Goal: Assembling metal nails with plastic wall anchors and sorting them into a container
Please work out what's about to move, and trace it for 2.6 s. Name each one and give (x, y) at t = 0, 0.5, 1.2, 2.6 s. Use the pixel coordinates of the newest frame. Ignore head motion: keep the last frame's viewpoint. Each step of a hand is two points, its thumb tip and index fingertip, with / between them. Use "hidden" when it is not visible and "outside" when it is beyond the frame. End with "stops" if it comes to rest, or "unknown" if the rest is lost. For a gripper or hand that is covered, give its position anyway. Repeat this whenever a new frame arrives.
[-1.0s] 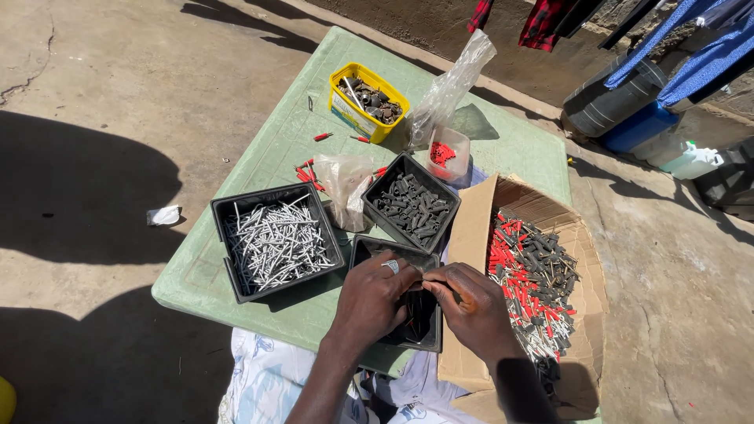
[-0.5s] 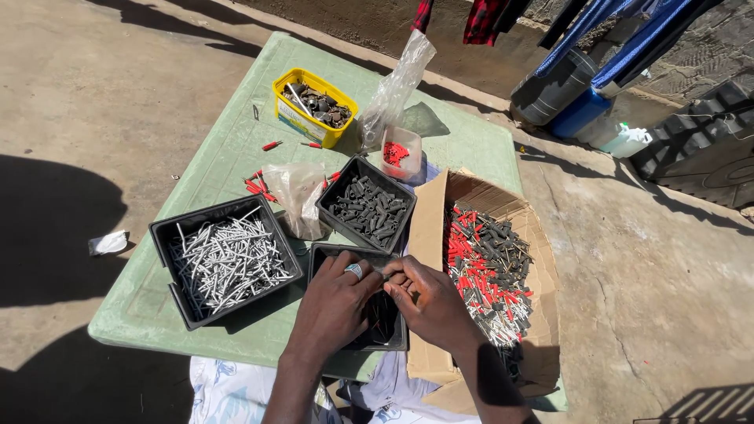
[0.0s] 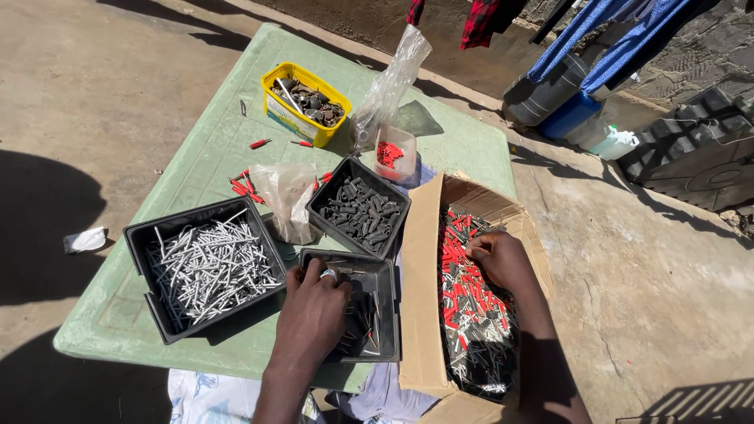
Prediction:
red plastic wall anchor with nail: hidden hidden (456, 223) (368, 275)
black plastic wall anchor: hidden hidden (379, 223) (361, 267)
left hand: (335, 306)/(340, 300) (350, 235)/(347, 226) (376, 226)/(374, 215) (357, 268)/(363, 265)
right hand: (472, 250)/(468, 255) (471, 237)/(478, 234) (460, 227)/(458, 216) (381, 273)/(371, 273)

